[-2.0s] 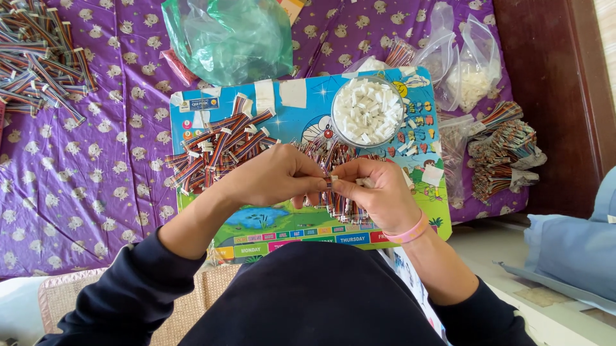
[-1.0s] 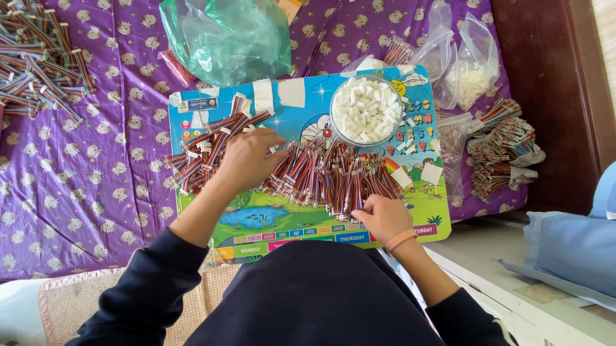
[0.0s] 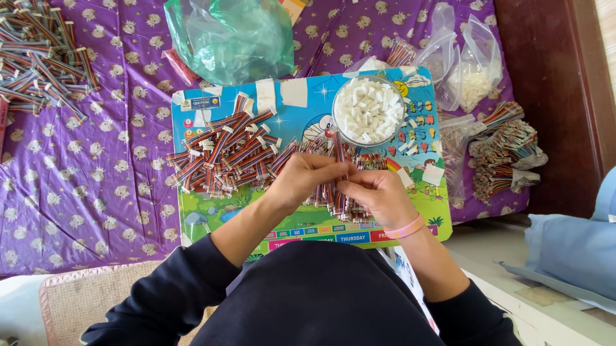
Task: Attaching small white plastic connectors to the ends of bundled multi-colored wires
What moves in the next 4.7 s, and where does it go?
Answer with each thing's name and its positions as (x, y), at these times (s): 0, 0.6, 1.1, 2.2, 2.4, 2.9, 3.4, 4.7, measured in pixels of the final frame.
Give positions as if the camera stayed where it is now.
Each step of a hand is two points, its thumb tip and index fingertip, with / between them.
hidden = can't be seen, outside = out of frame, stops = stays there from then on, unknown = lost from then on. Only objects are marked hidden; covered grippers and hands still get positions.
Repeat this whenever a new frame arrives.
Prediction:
multi-colored ribbon wire: (341, 161) (335, 187) (318, 186) (312, 193) (301, 190) (300, 188) (300, 186) (305, 180)
small white plastic connector: hidden hidden (350, 171) (343, 180) (336, 174) (337, 175) (340, 177) (335, 169)
left hand: (350, 162)/(352, 178) (355, 173)/(349, 190) (337, 173)/(340, 178) (334, 189)/(340, 191) (326, 186)/(329, 188) (324, 187)/(327, 187) (326, 185)/(328, 187) (322, 163)/(324, 174)
right hand: (340, 185)/(337, 190) (338, 152)/(331, 157) (349, 162)/(340, 153) (336, 173)/(328, 166) (345, 175)/(335, 166) (346, 176)/(337, 166) (344, 180)/(337, 168) (337, 173)/(334, 164)

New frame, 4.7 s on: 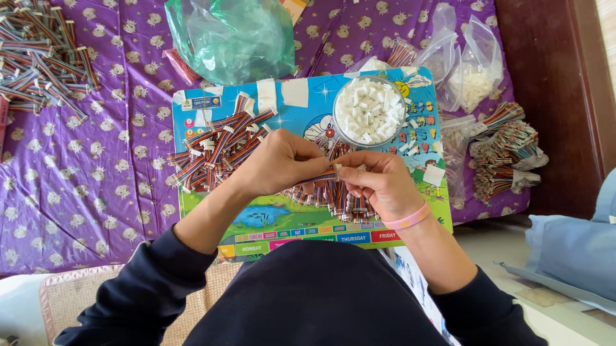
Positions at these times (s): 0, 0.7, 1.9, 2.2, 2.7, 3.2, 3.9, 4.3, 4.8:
multi-colored ribbon wire: (308, 180) (315, 175) (272, 154) hidden hidden hidden hidden hidden hidden
multi-colored ribbon wire: hidden hidden (375, 193) (378, 194) (388, 175) (354, 159) (337, 190) (316, 170) (315, 185)
left hand: (326, 163)/(327, 174) (329, 169)/(331, 181) (307, 154)/(306, 146) (331, 175)/(333, 175) (372, 189)/(377, 202) (361, 167)/(367, 176) (364, 172)/(359, 187) (336, 157)/(341, 161) (334, 175)/(341, 178)
right hand: (340, 172)/(336, 164) (342, 171)/(339, 163) (374, 218)/(381, 218) (379, 217)/(386, 214) (400, 178)/(407, 203) (358, 179)/(350, 187) (346, 150)/(340, 154) (357, 156)/(347, 148) (343, 166)/(337, 165)

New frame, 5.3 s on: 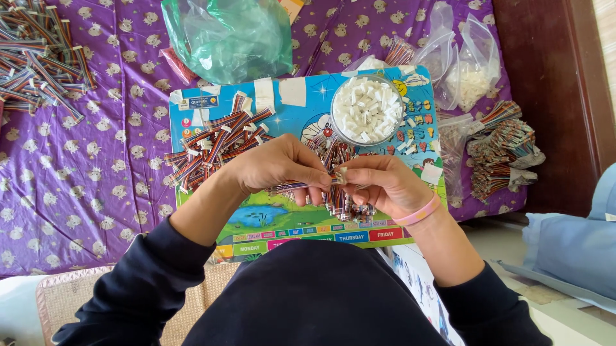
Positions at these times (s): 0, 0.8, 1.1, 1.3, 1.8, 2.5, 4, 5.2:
multi-colored ribbon wire: (301, 185) (299, 185) (303, 187) (307, 186) (312, 178) (313, 173) (235, 150) (235, 150)
multi-colored ribbon wire: hidden hidden hidden hidden hidden hidden (347, 160) (327, 185)
small white plastic connector: (342, 174) (339, 178) (336, 180) (337, 179) (337, 168) (330, 169) (238, 132) (238, 132)
left hand: (329, 184)/(331, 186) (325, 185)/(329, 184) (325, 190)/(330, 188) (325, 186)/(328, 189) (327, 182)/(336, 189) (320, 176)/(318, 194) (358, 156)/(366, 173) (348, 165)/(352, 175)
right hand: (351, 175)/(339, 171) (343, 177)/(336, 171) (342, 176)/(336, 176) (340, 181)/(335, 177) (340, 176)/(337, 172) (330, 174)/(328, 173) (354, 182)/(351, 186) (354, 150)/(349, 157)

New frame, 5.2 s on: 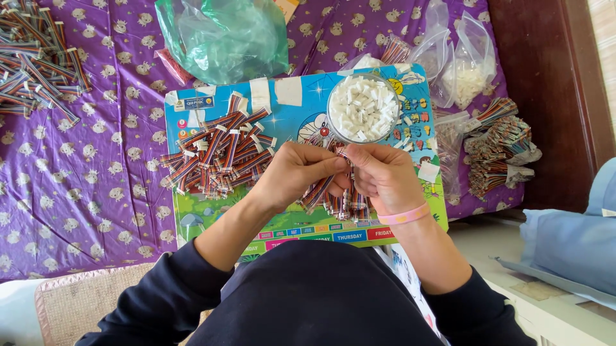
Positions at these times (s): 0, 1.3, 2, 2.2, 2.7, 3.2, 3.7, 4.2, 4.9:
multi-colored ribbon wire: (324, 185) (305, 205) (298, 199) (296, 200) (295, 202) (296, 202) (309, 194) (311, 188) (315, 183)
left hand: (344, 164)/(349, 174) (331, 202)/(339, 202) (329, 199)/(331, 198) (327, 201)/(330, 201) (327, 200)/(330, 202) (326, 199)/(329, 203) (325, 193)/(328, 201) (327, 180)/(328, 188) (324, 184)/(331, 199)
right hand: (351, 149)/(346, 156) (343, 194)/(336, 187) (344, 192)/(338, 183) (344, 192)/(338, 183) (340, 190)/(336, 183) (341, 191)/(336, 187) (333, 190)/(331, 188) (336, 186)/(335, 184) (337, 185)/(336, 182)

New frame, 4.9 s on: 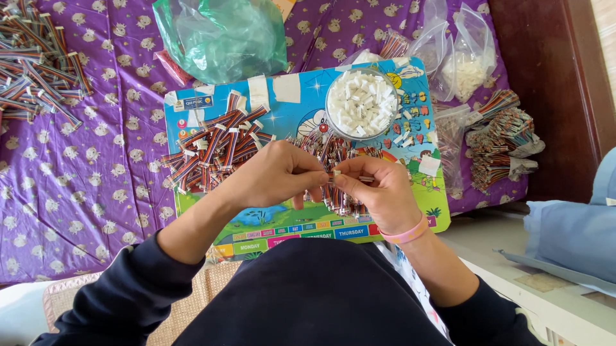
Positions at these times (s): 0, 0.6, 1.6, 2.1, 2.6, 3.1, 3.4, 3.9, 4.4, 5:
multi-colored ribbon wire: hidden hidden (368, 173) (360, 154) (354, 136) (334, 146) (333, 182) (314, 170) (309, 178) (299, 185)
small white plastic connector: hidden hidden hidden hidden hidden hidden hidden (352, 157) (336, 159) (336, 172)
left hand: (321, 178)/(329, 193) (314, 182)/(318, 196) (337, 184)/(336, 186) (355, 172)/(355, 180) (364, 144)/(371, 155) (332, 121)/(341, 123) (340, 164)/(340, 172) (331, 155)/(335, 162) (330, 173)/(337, 174) (324, 183)/(328, 184)
right hand: (336, 180)/(334, 176) (331, 182)/(327, 181) (385, 182)/(384, 180) (365, 167)/(365, 172) (356, 160)/(352, 162) (344, 173)/(342, 184) (346, 141)/(333, 147) (349, 142)/(339, 129) (339, 156)/(330, 149) (344, 173)/(333, 164)

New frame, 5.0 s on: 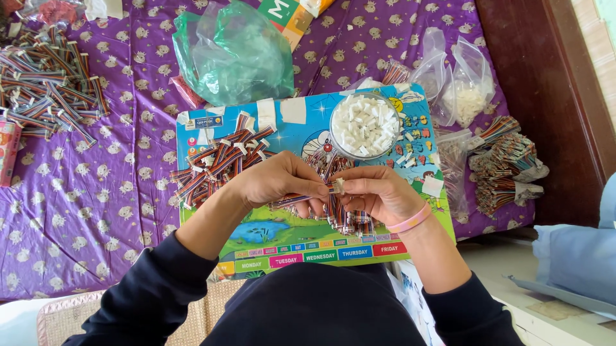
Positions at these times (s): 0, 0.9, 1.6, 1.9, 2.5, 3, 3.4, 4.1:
multi-colored ribbon wire: (303, 197) (303, 197) (314, 184) (316, 183) (244, 159) hidden hidden hidden
multi-colored ribbon wire: hidden hidden hidden hidden (384, 201) (380, 180) (358, 144) (343, 189)
left hand: (328, 195)/(331, 196) (331, 194)/(332, 196) (325, 180)/(333, 193) (324, 179)/(331, 189) (262, 161)/(258, 151) (364, 193)/(367, 198) (367, 151)/(367, 156) (363, 166)/(368, 174)
right hand: (348, 187)/(337, 178) (345, 190)/(339, 181) (337, 180)/(334, 174) (338, 183)/(335, 177) (382, 215)/(399, 222) (392, 187)/(384, 201) (368, 166)/(357, 174) (349, 148)/(342, 156)

